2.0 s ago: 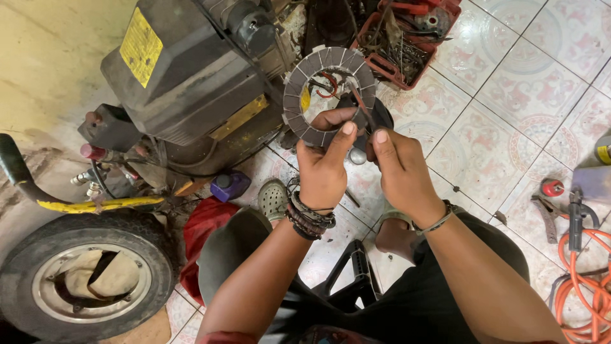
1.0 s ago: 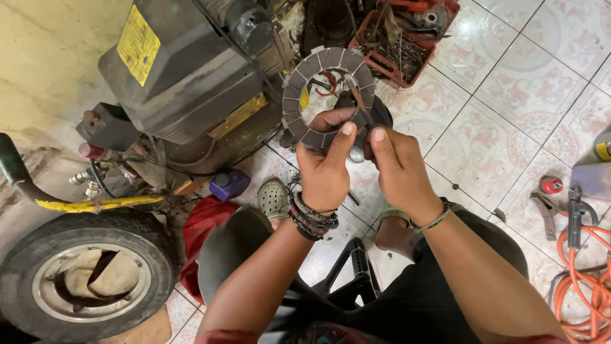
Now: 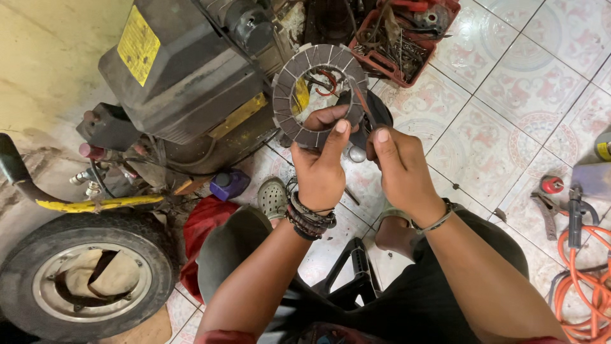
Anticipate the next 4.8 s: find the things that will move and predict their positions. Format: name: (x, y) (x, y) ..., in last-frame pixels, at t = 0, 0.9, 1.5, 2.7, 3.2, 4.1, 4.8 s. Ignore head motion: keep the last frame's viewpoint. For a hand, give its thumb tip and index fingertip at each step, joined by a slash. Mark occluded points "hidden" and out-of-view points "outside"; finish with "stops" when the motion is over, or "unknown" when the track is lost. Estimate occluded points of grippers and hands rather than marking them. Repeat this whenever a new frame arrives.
ring-shaped clutch friction plate: (320, 95) (328, 101) (327, 100) (331, 103) (333, 103) (321, 98) (315, 100)
left hand: (346, 124)/(346, 112) (348, 127)/(349, 114) (348, 127)/(350, 115) (354, 130)/(355, 119) (351, 130)/(356, 122) (342, 127)/(344, 118) (336, 129)/(342, 120)

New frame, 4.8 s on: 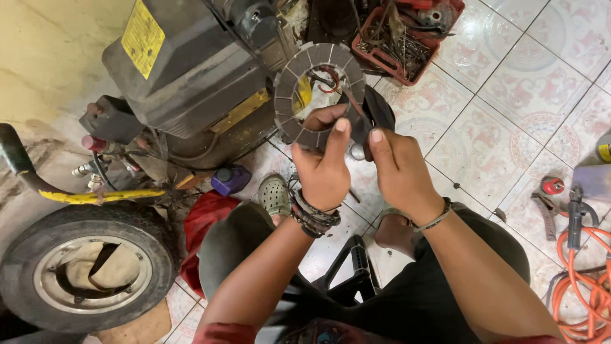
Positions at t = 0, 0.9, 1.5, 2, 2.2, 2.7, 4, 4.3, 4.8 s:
ring-shaped clutch friction plate: (320, 95) (323, 102) (305, 95) (326, 104) (327, 103) (302, 91) (306, 90) (255, 53) (338, 93)
red and black hacksaw blade: (363, 115) (363, 118) (352, 117) (360, 110) (361, 110) (355, 116) (350, 108) (360, 113) (380, 117)
left hand: (340, 125)/(346, 115) (345, 128)/(350, 119) (330, 121)/(335, 113) (349, 123)/(351, 116) (347, 126)/(349, 119) (330, 116)/(330, 111) (332, 112)/(333, 108) (279, 89)/(285, 80) (332, 113)/(342, 104)
right hand: (379, 128)/(370, 161) (379, 127)/(373, 160) (372, 130)/(365, 160) (374, 121)/(367, 156) (375, 121)/(367, 156) (371, 129)/(364, 162) (361, 121)/(359, 157) (383, 126)/(374, 161) (402, 127)/(387, 146)

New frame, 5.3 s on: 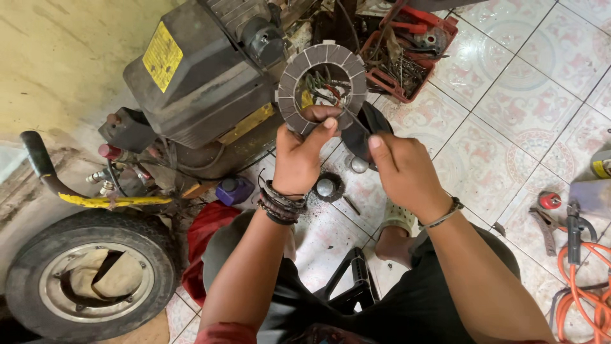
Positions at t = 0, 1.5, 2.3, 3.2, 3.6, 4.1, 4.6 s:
ring-shaped clutch friction plate: (322, 90) (295, 97) (268, 80) (318, 89) (278, 76) (294, 89) (296, 93)
left hand: (332, 121)/(341, 114) (316, 119)/(320, 106) (292, 106)/(297, 98) (330, 120)/(336, 114) (297, 105)/(306, 97) (320, 115)/(321, 103) (324, 117)/(322, 108)
right hand: (378, 134)/(376, 163) (364, 136)/(361, 166) (371, 136)/(363, 167) (379, 128)/(380, 164) (379, 129)/(369, 163) (366, 137)/(349, 163) (363, 135)/(348, 165)

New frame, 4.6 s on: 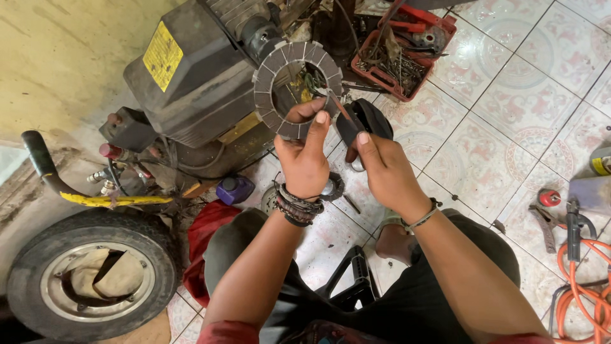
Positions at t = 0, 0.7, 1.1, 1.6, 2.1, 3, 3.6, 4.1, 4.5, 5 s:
ring-shaped clutch friction plate: (297, 90) (281, 86) (281, 77) (301, 81) (293, 80) (283, 83) (287, 86) (291, 86) (270, 75) (304, 82)
red and black hacksaw blade: (349, 120) (350, 128) (355, 123) (360, 123) (364, 124) (348, 123) (350, 123) (346, 120) (354, 123) (359, 122)
left hand: (324, 113)/(323, 104) (309, 106)/(313, 96) (304, 106)/(307, 96) (315, 113)/(320, 105) (309, 107)/(316, 100) (305, 105)/(308, 95) (311, 108)/(312, 97) (313, 110)/(315, 100) (292, 101)/(295, 92) (319, 112)/(323, 102)
right hand: (363, 132)/(348, 162) (364, 140)/(359, 172) (374, 134)/(367, 164) (381, 128)/(380, 166) (384, 129)/(386, 169) (360, 132)/(360, 165) (363, 131)/(354, 162) (361, 131)/(359, 164) (369, 133)/(368, 165) (379, 125)/(377, 160)

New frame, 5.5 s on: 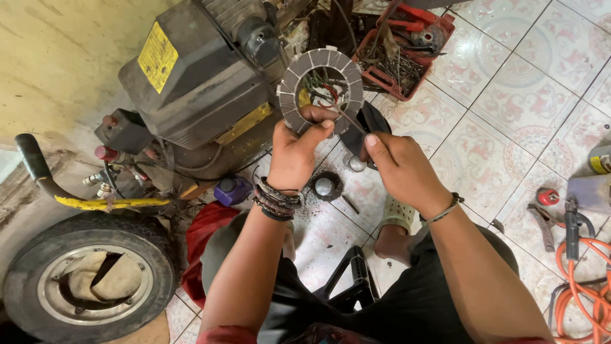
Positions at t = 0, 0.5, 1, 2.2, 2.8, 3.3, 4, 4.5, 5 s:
ring-shaped clutch friction plate: (321, 92) (285, 85) (279, 85) (275, 76) (324, 92) (335, 98) (314, 78) (317, 87) (315, 90)
red and black hacksaw blade: (356, 125) (347, 127) (347, 127) (364, 118) (361, 132) (408, 90) (388, 74) (352, 104) (348, 113)
left hand: (332, 122)/(335, 115) (312, 111)/(313, 99) (305, 110)/(305, 99) (296, 109)/(301, 99) (335, 122)/(340, 114) (343, 129)/(348, 120) (326, 100)/(330, 92) (332, 105)/(333, 96) (333, 109)/(334, 102)
right hand: (369, 128)/(368, 160) (363, 138)/(346, 163) (363, 139)/(353, 167) (381, 129)/(362, 152) (369, 136)/(362, 160) (423, 105)/(398, 128) (393, 94)/(374, 115) (361, 117)/(352, 129) (353, 122)/(345, 135)

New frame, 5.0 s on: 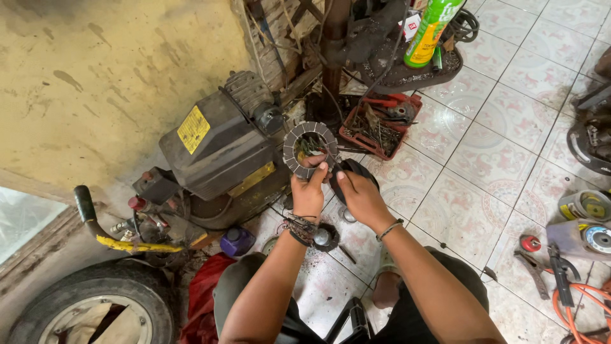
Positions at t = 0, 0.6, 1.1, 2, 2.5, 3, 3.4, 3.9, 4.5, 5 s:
ring-shaped clutch friction plate: (310, 150) (298, 147) (269, 142) (347, 173) (336, 166) (318, 160) stops
red and black hacksaw blade: (336, 166) (335, 168) (340, 173) (394, 162) (383, 163) (350, 170) stops
left hand: (324, 164)/(325, 158) (315, 161)/(315, 156) (287, 155)/(287, 149) (353, 188)/(356, 185) (350, 186)/(351, 177) (336, 173)/(337, 166) stops
right hand: (339, 172)/(335, 183) (341, 176)/(337, 190) (343, 181)/(346, 200) (374, 168)/(362, 171) (374, 167)/(362, 174) (362, 178)/(354, 203) (361, 180)/(352, 202) (361, 181)/(349, 200) (360, 180)/(351, 201) (361, 179)/(354, 204)

